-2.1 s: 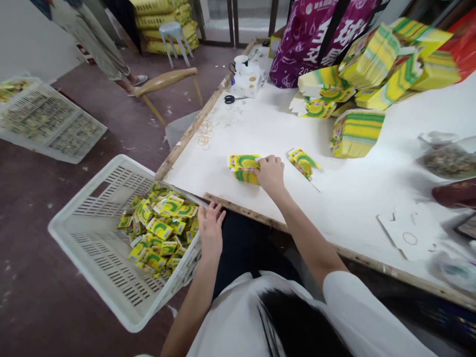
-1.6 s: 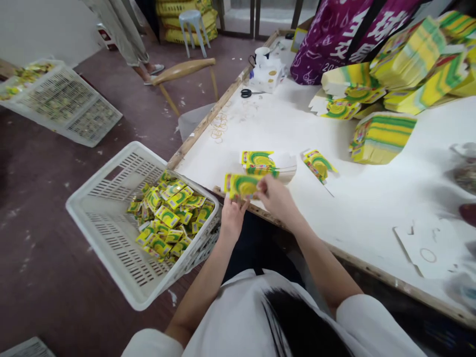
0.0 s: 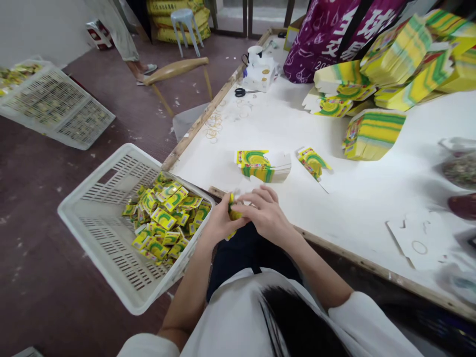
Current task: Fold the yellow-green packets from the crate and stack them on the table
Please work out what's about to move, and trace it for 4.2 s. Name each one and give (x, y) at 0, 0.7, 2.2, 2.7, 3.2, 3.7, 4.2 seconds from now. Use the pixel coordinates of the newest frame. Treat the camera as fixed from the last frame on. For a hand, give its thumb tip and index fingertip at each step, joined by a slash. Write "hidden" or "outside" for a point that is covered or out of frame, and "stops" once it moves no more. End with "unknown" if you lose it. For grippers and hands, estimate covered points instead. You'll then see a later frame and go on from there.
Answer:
yellow-green carton packet: (255, 158) (255, 158) (255, 161) (257, 171) (268, 159) (231, 195) (244, 195)
left hand: (248, 221)/(238, 196) (248, 218)/(236, 193) (236, 201)/(237, 192) (246, 182)/(251, 179) (248, 182)/(250, 179) (226, 187)/(235, 184) (239, 191)/(238, 188)
right hand: (246, 209)/(235, 205) (242, 209)/(236, 188) (262, 170)/(263, 164) (267, 183)/(270, 183) (283, 171)/(284, 172) (243, 210)/(246, 208) (251, 197)/(249, 195)

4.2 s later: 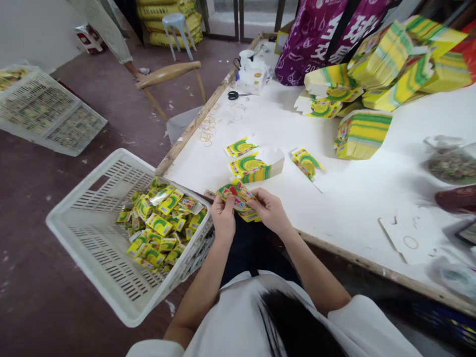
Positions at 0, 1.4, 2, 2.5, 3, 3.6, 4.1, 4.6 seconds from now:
yellow-green carton packet: (239, 198) (245, 204) (213, 202) (163, 204) hidden hidden hidden hidden
yellow-green carton packet: (241, 148) (241, 148) (241, 148) (240, 145) (238, 123) (242, 160) (233, 162) (233, 162)
left hand: (233, 195)/(233, 192) (251, 217)/(241, 195) (218, 213)/(206, 194) (183, 225)/(173, 216) (204, 208)/(201, 199) (238, 173)/(238, 172) (226, 175)/(228, 178) (211, 165)/(212, 168)
right hand: (246, 200)/(244, 198) (253, 205)/(243, 188) (247, 192)/(249, 165) (246, 135)/(249, 129) (263, 128)/(264, 124) (273, 160)/(274, 145) (248, 180)/(243, 157) (250, 178)/(245, 155)

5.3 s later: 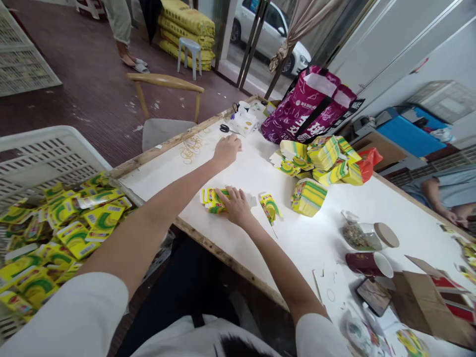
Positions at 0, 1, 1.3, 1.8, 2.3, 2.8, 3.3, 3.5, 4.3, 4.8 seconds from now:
yellow-green carton packet: (215, 196) (215, 196) (215, 196) (215, 196) (215, 196) (215, 196) (227, 204) (236, 213) (241, 213) (208, 229)
small stack of flat yellow-green cartons: (222, 202) (222, 202) (222, 202) (222, 202) (222, 202) (222, 202) (228, 211) (236, 218) (241, 223) (241, 223)
left hand: (240, 149)/(239, 151) (246, 182)/(243, 173) (234, 208)/(228, 187) (235, 209)/(227, 192) (234, 214)/(230, 195) (235, 213)/(232, 190) (216, 198)/(215, 195) (224, 205)/(223, 201) (207, 220)/(206, 197) (188, 229)/(204, 213)
right hand: (219, 213)/(216, 189) (218, 217)/(218, 192) (247, 190)/(244, 181) (235, 187)/(236, 190) (280, 163)/(282, 172) (244, 156)/(247, 142) (253, 205)/(247, 200) (257, 215)/(260, 206) (236, 230)/(246, 223) (208, 245)/(213, 232)

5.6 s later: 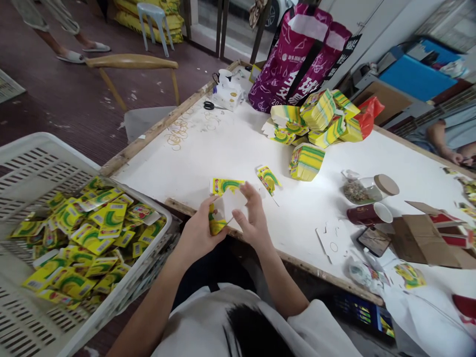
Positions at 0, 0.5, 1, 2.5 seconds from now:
left hand: (227, 226)/(219, 199) (227, 225)/(224, 203) (219, 224)/(216, 203) (193, 209)/(188, 202)
right hand: (232, 211)/(237, 186) (218, 221)/(213, 197) (226, 223)/(217, 217) (241, 193)/(244, 192)

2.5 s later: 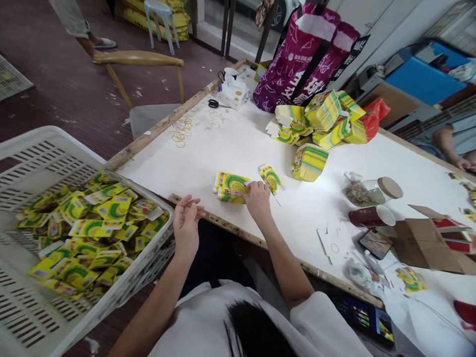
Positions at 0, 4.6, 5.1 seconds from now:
yellow-green carton packet: (234, 184) (211, 210) hidden
left hand: (196, 204)/(191, 197) (213, 224)/(199, 203) (150, 209)/(169, 202)
right hand: (243, 190)/(246, 189) (241, 211)/(244, 194) (246, 192)/(246, 187)

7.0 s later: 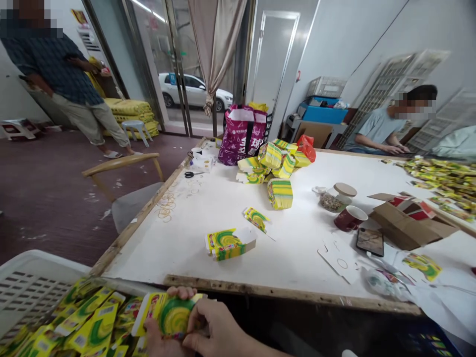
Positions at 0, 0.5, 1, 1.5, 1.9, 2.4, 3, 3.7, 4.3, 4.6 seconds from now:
yellow-green carton packet: (170, 315) (164, 353) outside outside outside (240, 327) (239, 321) (238, 312) (203, 319) outside
left hand: (148, 315)/(174, 295) (143, 351)/(167, 335) outside outside outside/(232, 327) (247, 333)/(232, 308) (246, 328)/(232, 307) (240, 328)/(229, 302) (217, 334)/(197, 313) (177, 337)/(186, 315)
right hand: (187, 352)/(193, 335) outside/(183, 348) outside outside outside/(240, 324) (249, 309)/(232, 297) (245, 308)/(237, 306) (245, 311)/(231, 286) (239, 314)/(234, 264) (239, 243)/(240, 237)

